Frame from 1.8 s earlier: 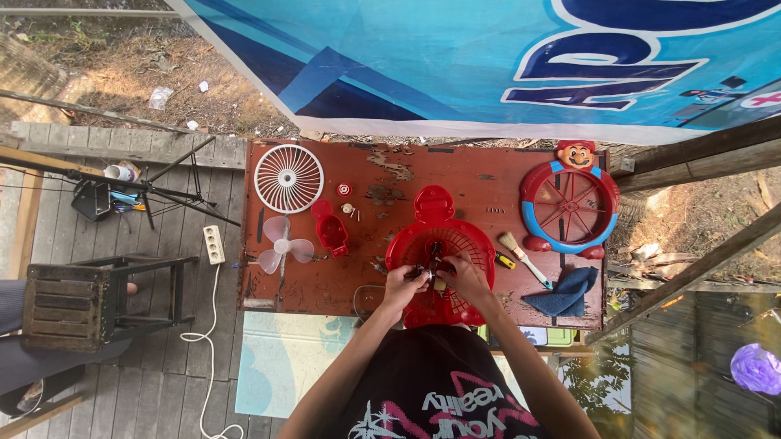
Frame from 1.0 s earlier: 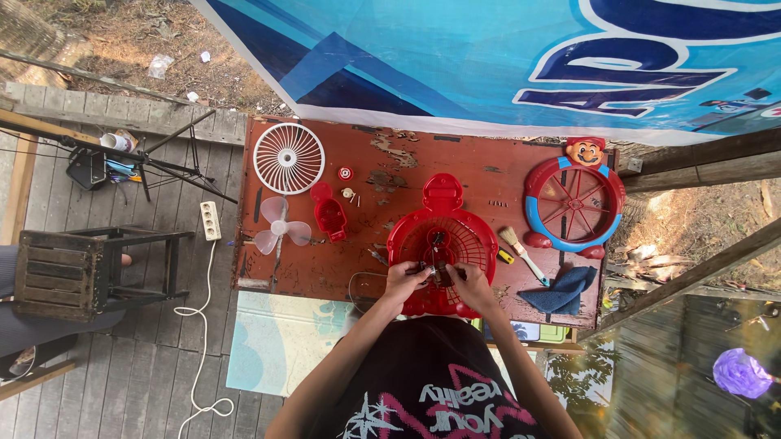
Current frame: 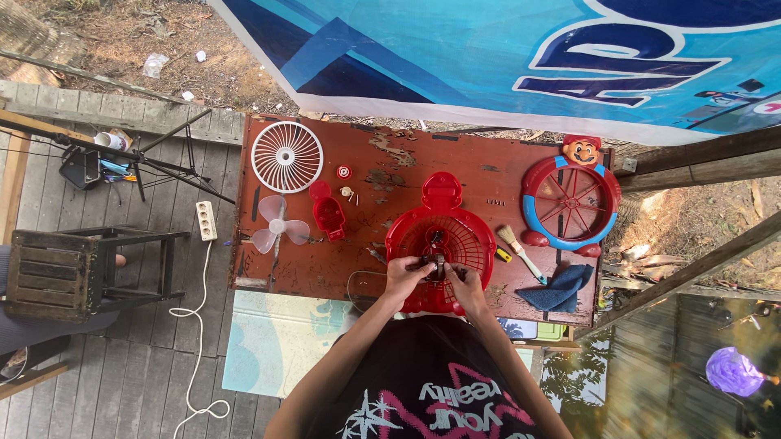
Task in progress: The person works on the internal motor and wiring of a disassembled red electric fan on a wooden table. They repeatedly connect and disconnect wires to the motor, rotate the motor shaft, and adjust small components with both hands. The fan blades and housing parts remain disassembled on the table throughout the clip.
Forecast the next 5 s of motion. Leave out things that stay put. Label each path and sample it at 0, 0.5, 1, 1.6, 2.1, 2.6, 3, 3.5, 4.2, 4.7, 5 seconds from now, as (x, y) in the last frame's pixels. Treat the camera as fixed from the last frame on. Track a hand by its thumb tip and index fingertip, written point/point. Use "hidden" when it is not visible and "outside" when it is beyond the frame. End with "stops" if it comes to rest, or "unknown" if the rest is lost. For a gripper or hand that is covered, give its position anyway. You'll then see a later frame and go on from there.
left hand: (432, 265)/(431, 264) (432, 264)/(431, 262) (424, 266)/(423, 254) (429, 265)/(426, 260) (430, 270)/(428, 249) (428, 266)/(428, 255) (428, 267)/(429, 258) (429, 277)/(431, 257) (438, 284)/(435, 259) (439, 276)/(441, 269) (424, 264)/(434, 271)
right hand: (446, 265)/(439, 268) (437, 281)/(441, 270) (435, 279)/(439, 262) (435, 280)/(441, 262) (439, 275)/(443, 259) (438, 275)/(442, 258) (435, 275)/(438, 256) (435, 286)/(441, 256) (439, 292)/(444, 259) (436, 283)/(443, 258) (470, 267)/(446, 261)

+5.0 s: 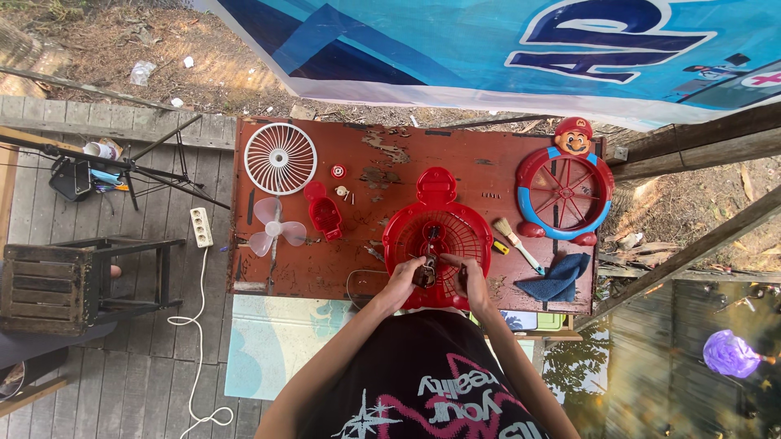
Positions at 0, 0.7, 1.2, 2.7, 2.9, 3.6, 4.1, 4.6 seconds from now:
left hand: (420, 260)/(430, 267) (433, 279)/(433, 264) (436, 275)/(432, 256) (416, 269)/(425, 259) (418, 270)/(420, 251) (419, 269)/(425, 265) (420, 268)/(425, 250) (424, 268)/(427, 245)
right hand: (466, 261)/(442, 256) (454, 251)/(442, 249) (452, 247)/(434, 250) (449, 267)/(447, 257) (457, 265)/(445, 261) (441, 265)/(441, 257) (441, 266)/(441, 257) (443, 271)/(442, 258)

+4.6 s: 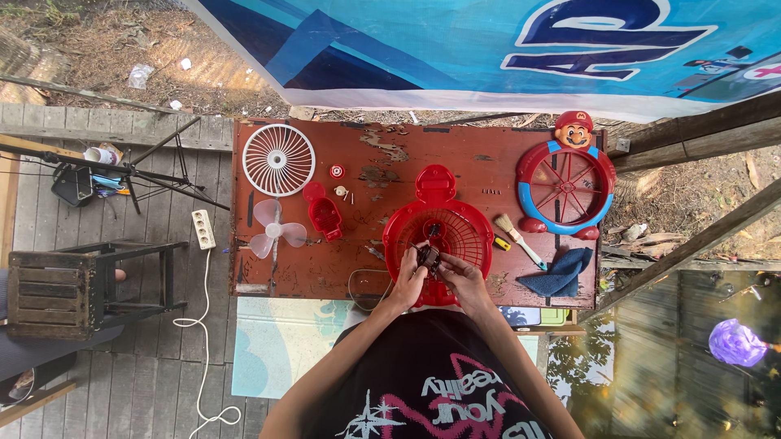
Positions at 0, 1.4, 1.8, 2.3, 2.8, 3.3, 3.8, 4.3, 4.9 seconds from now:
left hand: (424, 267)/(427, 243) (411, 253)/(425, 245) (412, 252)/(411, 248) (414, 253)/(419, 244) (417, 254)/(424, 248) (438, 271)/(429, 246) (447, 284)/(439, 248) (442, 259)/(439, 248) (424, 244)/(430, 240)
right hand: (444, 269)/(442, 255) (436, 267)/(440, 255) (435, 268)/(439, 253) (434, 267)/(438, 252) (435, 266)/(442, 255) (443, 254)/(435, 260) (445, 256)/(437, 251) (449, 256)/(444, 242) (453, 250)/(445, 243)

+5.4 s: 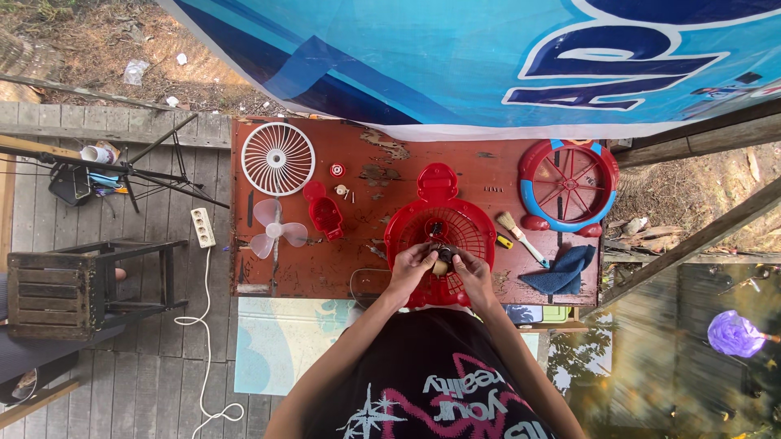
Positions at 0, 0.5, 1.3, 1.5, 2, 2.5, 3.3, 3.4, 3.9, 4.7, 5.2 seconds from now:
small dark metal fan motor: (442, 259) (439, 262) (463, 260) (463, 263) (466, 261) (459, 255) (443, 274) (441, 273) (439, 260) stops
left hand: (434, 253)/(436, 244) (428, 254)/(433, 250) (448, 251)/(461, 266) (445, 252)/(453, 257) (436, 250)/(438, 247) (438, 257)/(449, 263) (437, 255)/(440, 260) (438, 254)/(437, 262) (436, 243)/(432, 239) (427, 237)/(442, 223) (429, 270)/(433, 238)
right hand: (454, 256)/(446, 249) (450, 260)/(443, 256) (474, 257)/(452, 254) (478, 262)/(457, 255) (480, 256)/(464, 251) (473, 252)/(465, 243) (452, 269)/(448, 262) (451, 267)/(447, 261) (449, 249)/(447, 249) stops

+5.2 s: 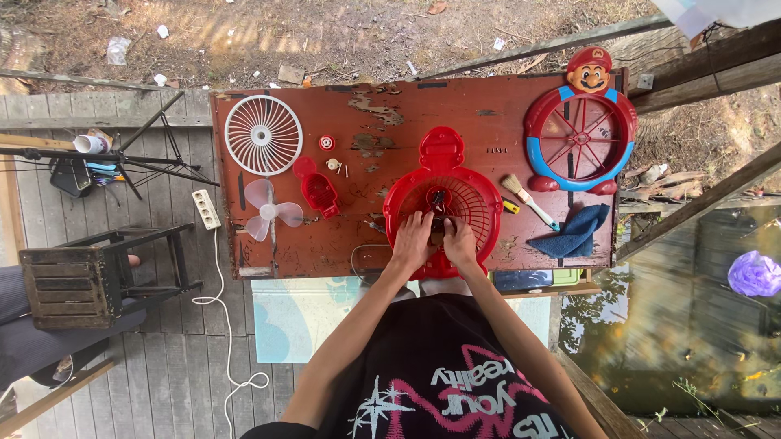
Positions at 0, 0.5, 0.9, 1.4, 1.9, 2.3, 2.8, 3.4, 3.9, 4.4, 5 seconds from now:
small dark metal fan motor: (438, 229) (442, 229) (438, 229) (436, 228) (438, 229) (439, 236) (440, 239) (437, 242) (440, 243) (445, 247) (449, 253)
left hand: (427, 245)/(429, 211) (435, 248)/(433, 213) (422, 251)/(422, 208) (422, 242)/(421, 212) (424, 241)/(424, 212) (426, 250)/(424, 221) (428, 254)/(426, 220) (426, 254)/(428, 218) (439, 242)/(427, 223) (450, 249)/(445, 234) (445, 257)/(447, 246)
right hand: (447, 219)/(446, 218) (448, 228)/(452, 222) (447, 249)/(450, 211) (444, 246)/(443, 208) (445, 247)/(446, 210) (443, 255)/(446, 218) (444, 260)/(447, 221) (440, 267)/(440, 220) (443, 271)/(441, 225) (435, 267)/(445, 228) (464, 236)/(446, 235)

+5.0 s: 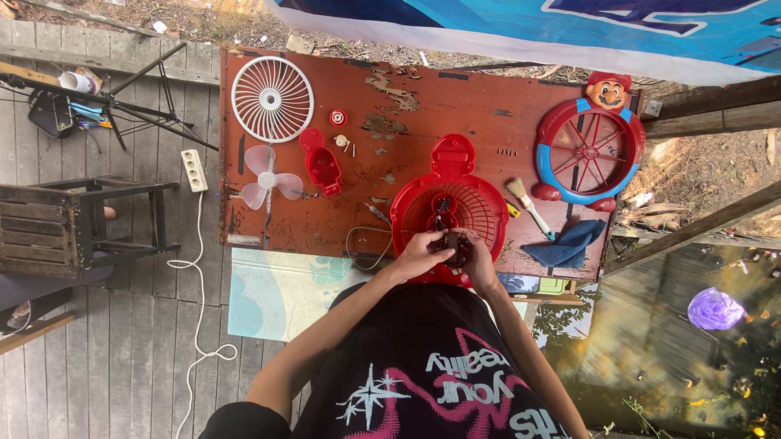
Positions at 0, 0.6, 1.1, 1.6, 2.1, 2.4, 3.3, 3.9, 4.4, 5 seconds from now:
small dark metal fan motor: (455, 249) (465, 249) (470, 248) (471, 246) (480, 246) (484, 248) (474, 246) stops
left hand: (450, 253)/(453, 242) (454, 247)/(454, 233) (456, 249)/(457, 234) (461, 253)/(457, 229) (437, 246)/(445, 225) (435, 235)/(438, 230) (456, 234)/(460, 222) (451, 237)/(455, 222) (455, 244)/(459, 226) (463, 244)/(468, 227)
right hand: (472, 234)/(454, 231) (466, 233)/(461, 231) (476, 240)/(458, 220) (479, 240)/(464, 230) (488, 240)/(479, 228) (492, 243)/(484, 230) (481, 242)/(473, 229) (479, 237)/(471, 229) (478, 237)/(471, 228) (477, 234)/(468, 217)

